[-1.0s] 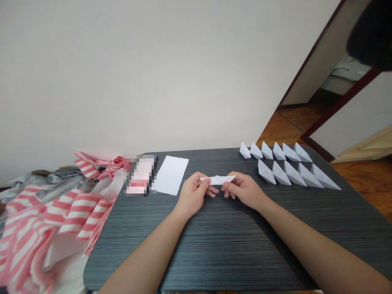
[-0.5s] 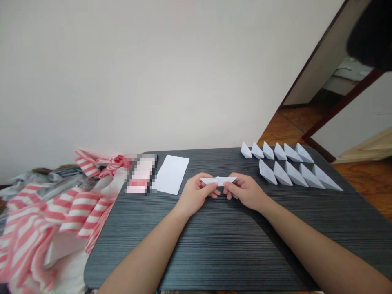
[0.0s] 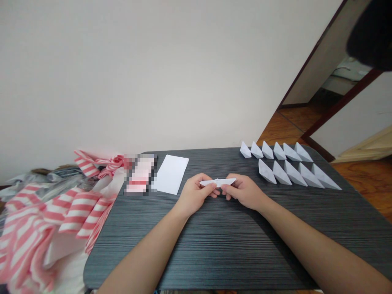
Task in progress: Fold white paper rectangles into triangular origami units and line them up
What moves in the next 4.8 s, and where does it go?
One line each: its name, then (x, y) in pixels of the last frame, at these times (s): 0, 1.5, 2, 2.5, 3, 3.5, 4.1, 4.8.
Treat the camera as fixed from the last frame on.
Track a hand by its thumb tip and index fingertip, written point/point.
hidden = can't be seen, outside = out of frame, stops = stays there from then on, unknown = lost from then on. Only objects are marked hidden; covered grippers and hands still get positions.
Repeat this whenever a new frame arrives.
left hand: (217, 184)/(215, 185) (221, 190)/(222, 198) (221, 191)/(222, 199) (220, 190)/(221, 198) (219, 187)/(220, 194) (214, 181)/(217, 187) (214, 181)/(216, 181) (214, 183)/(219, 187)
right hand: (222, 187)/(225, 191) (222, 190)/(221, 192) (221, 190)/(221, 194) (222, 189)/(221, 193) (223, 186)/(225, 190) (228, 177)/(228, 186) (230, 175)/(231, 187) (226, 185)/(219, 181)

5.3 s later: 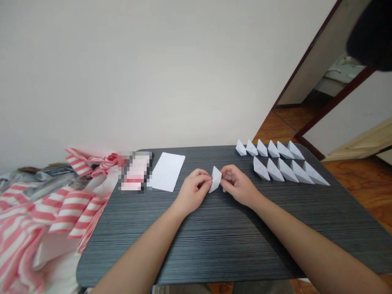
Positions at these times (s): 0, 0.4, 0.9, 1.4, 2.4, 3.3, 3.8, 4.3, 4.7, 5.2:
white folded paper boat: (216, 179) (214, 179) (212, 180) (211, 182) (201, 171) (247, 169) (250, 171) (245, 169) (245, 168) (243, 163)
left hand: (211, 182)/(215, 185) (211, 182)/(217, 185) (211, 183)/(216, 185) (212, 185)/(216, 188) (200, 176)/(204, 174) (246, 168)/(244, 169) (251, 168)/(247, 170) (246, 167)/(244, 168) (247, 165)/(246, 165) (216, 177)/(208, 183)
right hand: (221, 182)/(220, 176) (222, 180)/(221, 182) (221, 181)/(219, 185) (220, 184)/(216, 185) (218, 193)/(217, 196) (219, 215)/(222, 216) (219, 213)/(223, 216) stops

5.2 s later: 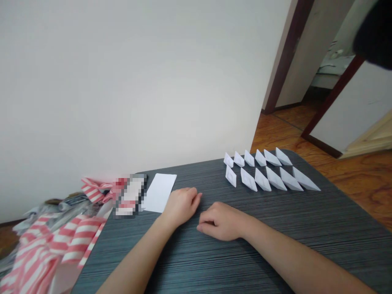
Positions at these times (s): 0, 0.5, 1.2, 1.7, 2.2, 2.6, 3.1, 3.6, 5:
white rectangular paper sheet: (159, 193) (159, 193) (155, 189) (155, 189) (152, 178) (196, 196) (196, 194) (197, 195) (199, 199)
left hand: (200, 194)/(194, 201) (199, 205)/(194, 212) (171, 191)/(166, 190) (168, 190)/(165, 192) (148, 184)/(153, 185) (180, 190)/(185, 193) (184, 192)/(188, 188) (184, 195)/(190, 187) (189, 197)/(193, 198)
right hand: (201, 230)/(209, 234) (203, 213)/(208, 222) (204, 209)/(205, 217) (203, 209)/(205, 217) (204, 207)/(204, 214) (207, 195)/(206, 197) (209, 193)/(208, 195) (211, 193)/(209, 188) (211, 192)/(211, 181)

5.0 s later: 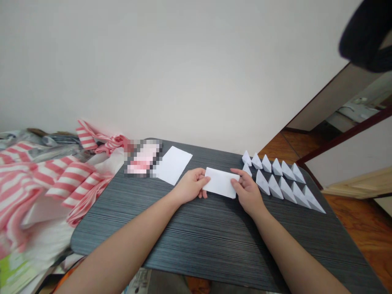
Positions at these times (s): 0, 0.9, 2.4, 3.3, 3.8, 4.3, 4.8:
white rectangular paper sheet: (220, 183) (220, 183) (219, 185) (219, 196) (222, 195) (223, 203) (217, 199)
left hand: (212, 178)/(212, 181) (212, 179)/(213, 181) (209, 179)/(209, 182) (211, 184)/(210, 189) (211, 183)/(211, 192) (214, 188)/(211, 197) (212, 182)/(211, 188)
right hand: (233, 181)/(232, 171) (231, 181)/(230, 171) (233, 179)/(228, 183) (227, 186)/(223, 189) (228, 184)/(225, 187) stops

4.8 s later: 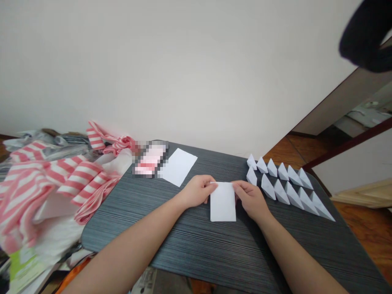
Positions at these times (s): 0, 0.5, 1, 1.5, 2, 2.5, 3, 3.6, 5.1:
white rectangular paper sheet: (223, 202) (223, 184) (223, 190) (222, 187) (221, 196) (219, 202) (221, 196) (222, 191) (220, 186)
left hand: (218, 185)/(217, 191) (217, 182)/(215, 189) (217, 183)/(219, 185) (217, 183)/(218, 175) (220, 188)/(222, 192) (221, 191)/(220, 200) (219, 184)/(219, 193) (217, 181)/(218, 188) (216, 179)/(217, 186)
right hand: (234, 186)/(230, 190) (232, 186)/(229, 188) (236, 186)/(229, 185) (231, 187)/(229, 179) (228, 191)/(223, 188) (226, 192)/(225, 199) (231, 188)/(230, 194) (233, 187)/(233, 194) (230, 191)/(227, 186)

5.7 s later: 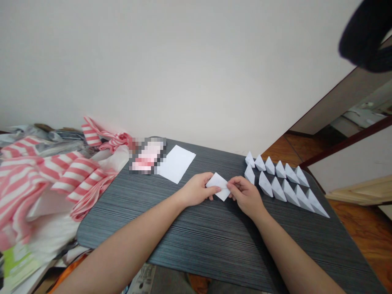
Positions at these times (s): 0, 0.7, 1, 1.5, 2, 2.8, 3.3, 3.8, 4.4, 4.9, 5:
white rectangular paper sheet: (219, 185) (220, 187) (220, 188) (218, 187) (219, 185) (219, 180) (216, 182) (228, 178) (220, 184) (215, 185) (215, 184)
left hand: (222, 190)/(220, 187) (219, 186)/(218, 191) (219, 186)/(219, 191) (222, 189)/(218, 191) (218, 185)/(218, 187) (216, 177)/(216, 176) (213, 177)/(214, 166) (218, 179)/(217, 185) (218, 183)/(218, 189) (217, 179)/(219, 187) (219, 181)/(219, 186)
right hand: (228, 185)/(228, 186) (230, 184)/(228, 194) (229, 184)/(229, 195) (224, 188)/(224, 196) (227, 187)/(226, 196) (230, 185)/(231, 198) (227, 189)/(225, 177) (234, 182)/(230, 189) (228, 186)/(222, 178) (226, 191)/(218, 183) (225, 191)/(218, 183)

